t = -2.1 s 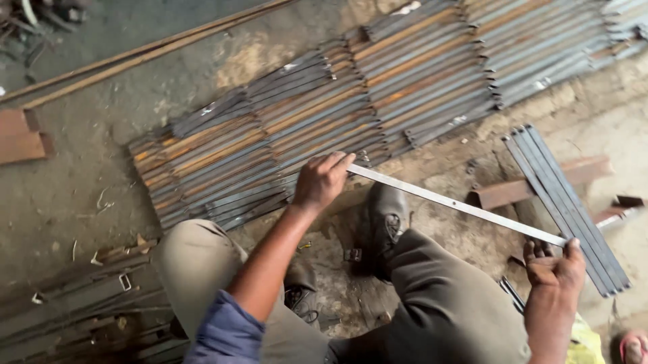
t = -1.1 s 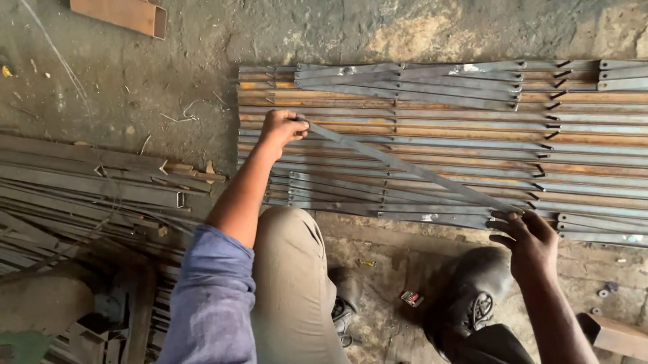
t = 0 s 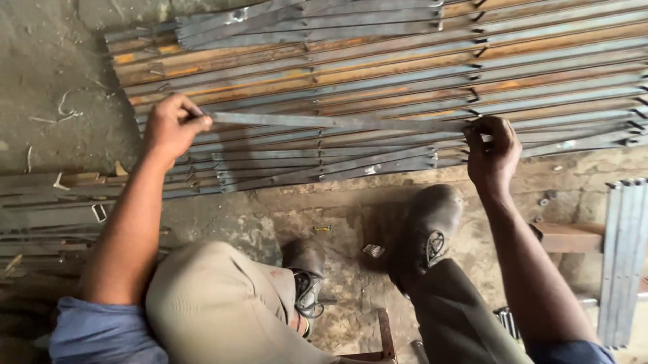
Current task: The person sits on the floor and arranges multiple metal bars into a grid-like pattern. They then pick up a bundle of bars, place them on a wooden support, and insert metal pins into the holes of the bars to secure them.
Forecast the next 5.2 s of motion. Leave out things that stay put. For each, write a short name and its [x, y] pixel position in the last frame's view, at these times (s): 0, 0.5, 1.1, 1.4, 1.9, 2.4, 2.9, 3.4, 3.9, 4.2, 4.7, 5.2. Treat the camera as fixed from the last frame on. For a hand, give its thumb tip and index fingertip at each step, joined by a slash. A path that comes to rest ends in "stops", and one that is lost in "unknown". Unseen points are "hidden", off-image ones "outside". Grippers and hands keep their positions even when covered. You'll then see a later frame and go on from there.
flat gray metal bar with holes: [334, 122] [326, 135] [328, 133] [329, 132] [329, 132] [327, 131] [330, 131] [333, 129] [334, 128] [332, 129] [332, 122] [332, 122]
left hand: [206, 118]/[196, 114] [216, 139]/[206, 137] [220, 137]/[208, 135] [223, 136]/[211, 135] [224, 137]/[212, 135] [224, 137]/[213, 136] [225, 135]/[218, 135] [228, 130]/[220, 129] [211, 137]/[219, 119] [219, 141]/[227, 126] [233, 124]/[232, 110] [314, 189]/[323, 165]
right hand: [469, 129]/[477, 125] [445, 131]/[450, 132] [446, 128]/[451, 126] [446, 125]/[451, 126] [447, 125]/[451, 124] [447, 128]/[449, 129] [443, 124]/[445, 125] [447, 129]/[449, 126] [446, 127]/[447, 128] [446, 130]/[446, 128] [561, 249]/[590, 240] [596, 284]/outside

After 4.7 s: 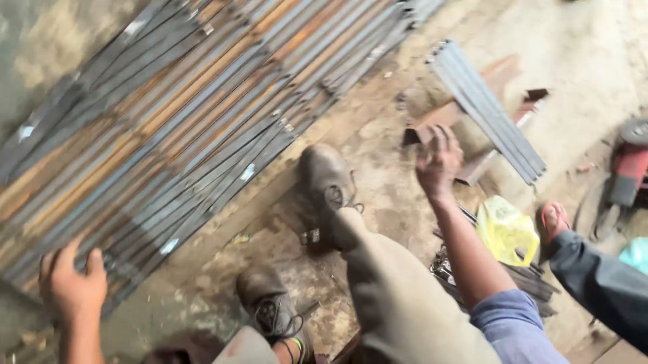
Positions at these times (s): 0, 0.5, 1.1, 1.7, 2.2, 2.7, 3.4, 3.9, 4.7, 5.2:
flat gray metal bar with holes: hidden [480, 122] [490, 117] [316, 109] [134, 171] [177, 176] [180, 180] stops
left hand: [96, 258]/[82, 249] [201, 258]/[192, 233] [196, 246]/[169, 219] [118, 231]/[40, 209] outside [63, 272]/[67, 253] [88, 255]/[78, 255] stops
right hand: [424, 146]/[432, 126] [480, 143]/[516, 112] [496, 116]/[505, 92] [326, 86]/[289, 57] [279, 48]/[259, 34] [274, 109]/[268, 104] [264, 110]/[265, 100] [268, 114]/[272, 106] stops

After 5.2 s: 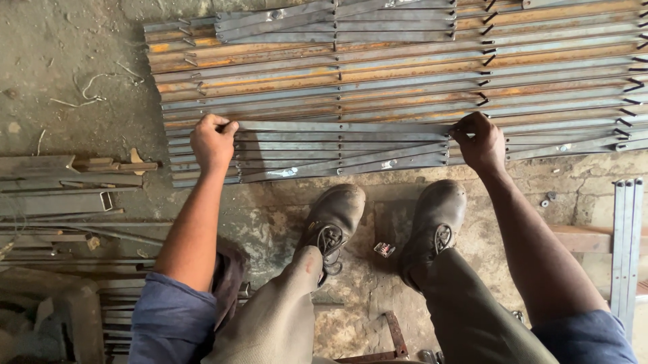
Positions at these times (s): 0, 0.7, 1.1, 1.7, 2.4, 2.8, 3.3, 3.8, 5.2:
flat gray metal bar with holes: [339, 127] [342, 126] [343, 126] [351, 120] stops
flat gray metal bar with holes: hidden hidden hidden hidden [639, 273] [643, 283] outside [513, 167] [351, 115]
left hand: [237, 125]/[226, 125] [241, 124]/[232, 124] [242, 125]/[233, 124] [243, 124]/[233, 122] [230, 119]/[213, 116] [224, 115]/[211, 116] [367, 112]/[364, 80] [357, 134]/[363, 104] [242, 112]/[233, 111]
right hand: [451, 131]/[462, 127] [452, 129]/[457, 129] [454, 126]/[456, 126] [496, 123]/[497, 116] [627, 295]/outside [636, 297]/outside outside [536, 165]/[527, 133] [464, 119]/[471, 110]

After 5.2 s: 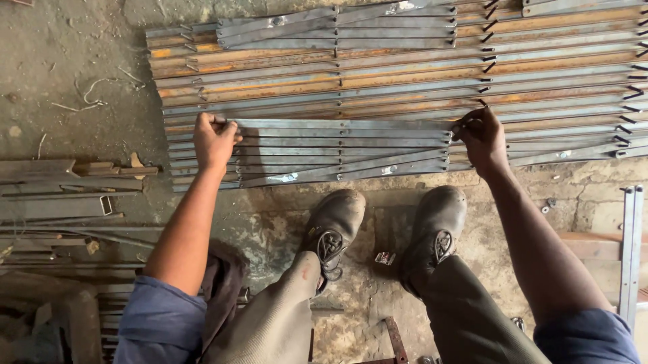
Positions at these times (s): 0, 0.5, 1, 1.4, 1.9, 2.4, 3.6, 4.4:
flat gray metal bar with holes: [626, 265] [626, 265] [626, 265] [626, 265] [626, 265] hidden [640, 300] [479, 173]
left hand: [232, 122]/[223, 121] [235, 118]/[223, 121] [235, 121]/[225, 122] [237, 120]/[227, 121] [237, 124]/[229, 125] [215, 109]/[209, 112] [244, 99]/[232, 97] [341, 144]/[351, 117]
right hand: [456, 129]/[463, 120] [450, 129]/[457, 125] [448, 127]/[454, 127] [448, 128]/[450, 129] [449, 125]/[449, 123] [507, 152]/[512, 140] [638, 308]/outside [494, 175]/[491, 136]

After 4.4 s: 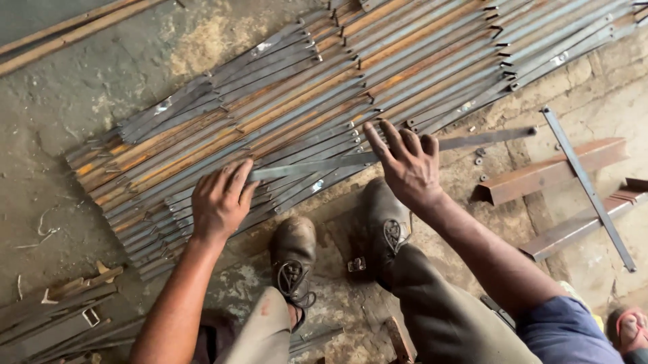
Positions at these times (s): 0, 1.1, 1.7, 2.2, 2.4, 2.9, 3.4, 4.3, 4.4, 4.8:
flat gray metal bar with holes: [380, 157] [200, 56] [250, 155] [250, 155] [251, 157] [252, 156] [258, 154] [253, 153] stops
right hand: [397, 152]/[370, 124] [346, 27]/[342, 26] [354, 114]/[354, 105] [350, 117]/[352, 113] [348, 116]/[353, 112] [346, 113]/[348, 113] [351, 112]/[352, 112] [345, 106]/[352, 106] [346, 105]/[351, 106] [345, 107]/[348, 103]

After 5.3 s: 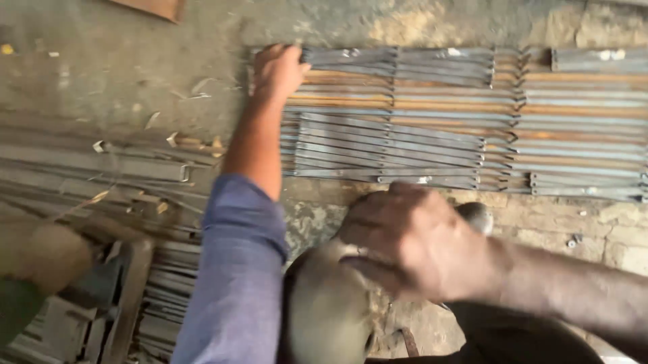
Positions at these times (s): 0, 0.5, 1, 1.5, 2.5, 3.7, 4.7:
flat gray metal bar with holes: outside outside outside outside [612, 344] [442, 136] [379, 77]
left hand: [307, 69]/[296, 59] [266, 66]/[261, 66] [330, 105]/[312, 84] [343, 157]/[330, 141] [333, 147]/[327, 125] [288, 114]/[295, 105] [272, 57]/[271, 53]
right hand: [363, 261]/[350, 235] outside outside [634, 341]/outside [614, 345]/[623, 348] [624, 190]/[617, 187] [501, 97]/[501, 87]

